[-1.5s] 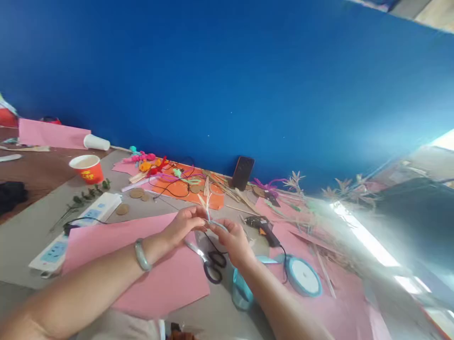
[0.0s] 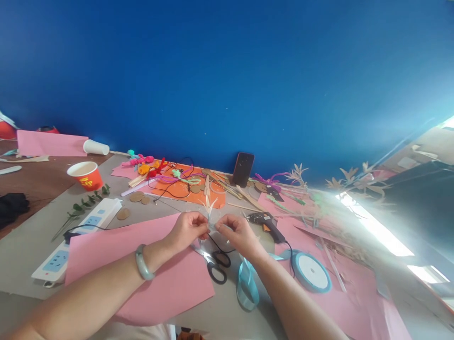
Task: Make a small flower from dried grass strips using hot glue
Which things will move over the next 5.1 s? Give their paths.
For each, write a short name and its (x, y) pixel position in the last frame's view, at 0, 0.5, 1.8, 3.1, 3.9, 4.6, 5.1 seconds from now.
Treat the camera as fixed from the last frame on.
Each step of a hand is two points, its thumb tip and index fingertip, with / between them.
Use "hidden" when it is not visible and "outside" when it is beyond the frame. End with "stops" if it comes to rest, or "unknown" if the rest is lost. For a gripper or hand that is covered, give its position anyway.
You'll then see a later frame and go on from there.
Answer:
small dried grass flower: (210, 211) (217, 215) (208, 207) (190, 200) (193, 203) (200, 213) (199, 214)
black-handled scissors: (211, 260) (211, 260) (211, 260) (239, 276) (242, 264) (237, 263) (236, 263)
light blue ribbon: (247, 282) (249, 286) (250, 281) (244, 295) (246, 298) (249, 304) (249, 305)
left hand: (211, 225)/(207, 226) (216, 232)/(213, 234) (213, 221)/(208, 223) (204, 210)/(199, 210) (206, 211)/(204, 216) (212, 226)/(209, 225) (210, 226)/(207, 223)
right hand: (217, 224)/(218, 229) (215, 224)/(218, 228) (212, 224)/(217, 232) (255, 286)/(247, 279) (241, 279)/(253, 278) (236, 280)/(244, 272) (234, 281)/(245, 272)

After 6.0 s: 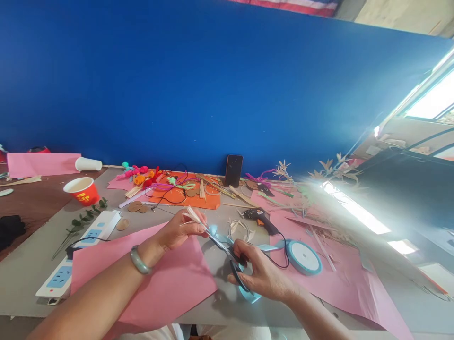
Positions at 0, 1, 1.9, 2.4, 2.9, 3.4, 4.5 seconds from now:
black-handled scissors: (231, 255) (229, 252) (227, 250) (229, 249) (223, 247) (224, 243) (220, 239)
right hand: (231, 276)/(241, 264) (230, 269)/(246, 261) (224, 270)/(240, 260) (231, 263)/(245, 257) (222, 264)/(237, 255) (226, 256)/(240, 250) (218, 253)/(232, 247)

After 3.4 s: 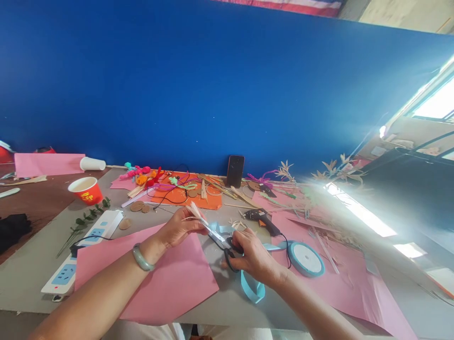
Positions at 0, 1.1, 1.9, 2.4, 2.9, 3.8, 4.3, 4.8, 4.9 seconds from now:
black-handled scissors: (225, 244) (220, 240) (239, 234) (239, 230) (240, 223) stops
light blue ribbon: (250, 286) (250, 284) (246, 270) stops
left hand: (205, 224)/(203, 220) (205, 221)/(203, 219) (203, 217)/(201, 216) (201, 213)/(199, 212) (202, 217)/(198, 215) stops
right hand: (228, 257)/(241, 251) (219, 253)/(233, 248) (247, 235)/(246, 225) (206, 222)/(206, 219) (207, 219)/(206, 222) (211, 216)/(210, 223) (211, 215)/(213, 222) (208, 217)/(208, 225) (209, 217)/(208, 225)

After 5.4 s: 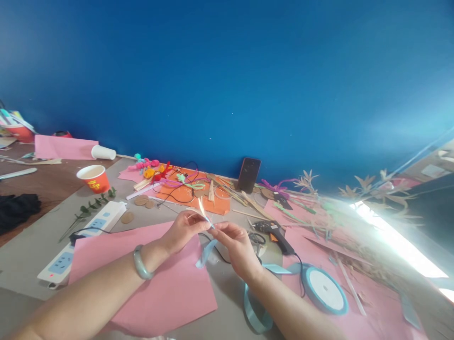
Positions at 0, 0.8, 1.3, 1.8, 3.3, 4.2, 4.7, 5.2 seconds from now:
small dried grass flower: (203, 213) (206, 216) (205, 217) (202, 217) (204, 216) (200, 210) (196, 207) (192, 203)
black hot glue gun: (274, 232) (274, 232) (274, 232) (274, 232) (274, 232) (274, 232) (275, 234) (285, 220)
left hand: (211, 224)/(209, 226) (212, 229)/(213, 227) (211, 226)/(212, 231) (211, 225)/(211, 228) (212, 224)/(209, 229) (209, 220)/(207, 226) (203, 215)/(202, 219) (202, 212)/(200, 215)
right hand: (212, 229)/(213, 230) (216, 226)/(214, 237) (216, 226)/(214, 234) (218, 228)/(218, 234) (212, 227)/(214, 231) (232, 211)/(227, 209) (277, 245)/(282, 243) (277, 230)/(282, 227)

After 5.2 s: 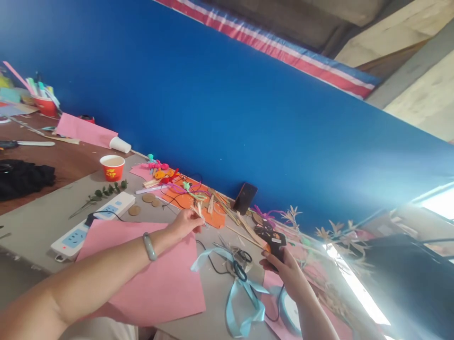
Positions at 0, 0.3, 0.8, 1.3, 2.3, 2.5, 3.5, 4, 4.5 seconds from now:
black hot glue gun: (273, 242) (265, 235) (236, 245) (232, 247) (231, 246) (231, 246) (230, 247) (230, 247) (233, 243)
right hand: (265, 250)/(269, 249) (249, 241)/(245, 244) (229, 249)/(224, 255) (225, 252)/(222, 265) (225, 250)/(222, 260) (225, 252)/(224, 267) (224, 254)/(223, 264) (224, 251)/(223, 263) (228, 247)/(223, 265)

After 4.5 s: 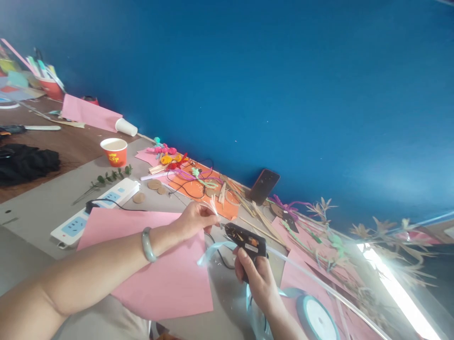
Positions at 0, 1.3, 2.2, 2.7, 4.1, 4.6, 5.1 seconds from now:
right hand: (240, 246)/(234, 265) (247, 245)/(235, 254) (246, 244)/(235, 254) (249, 243)/(238, 251) (249, 246)/(238, 256) (254, 245)/(242, 255) (249, 247)/(239, 258)

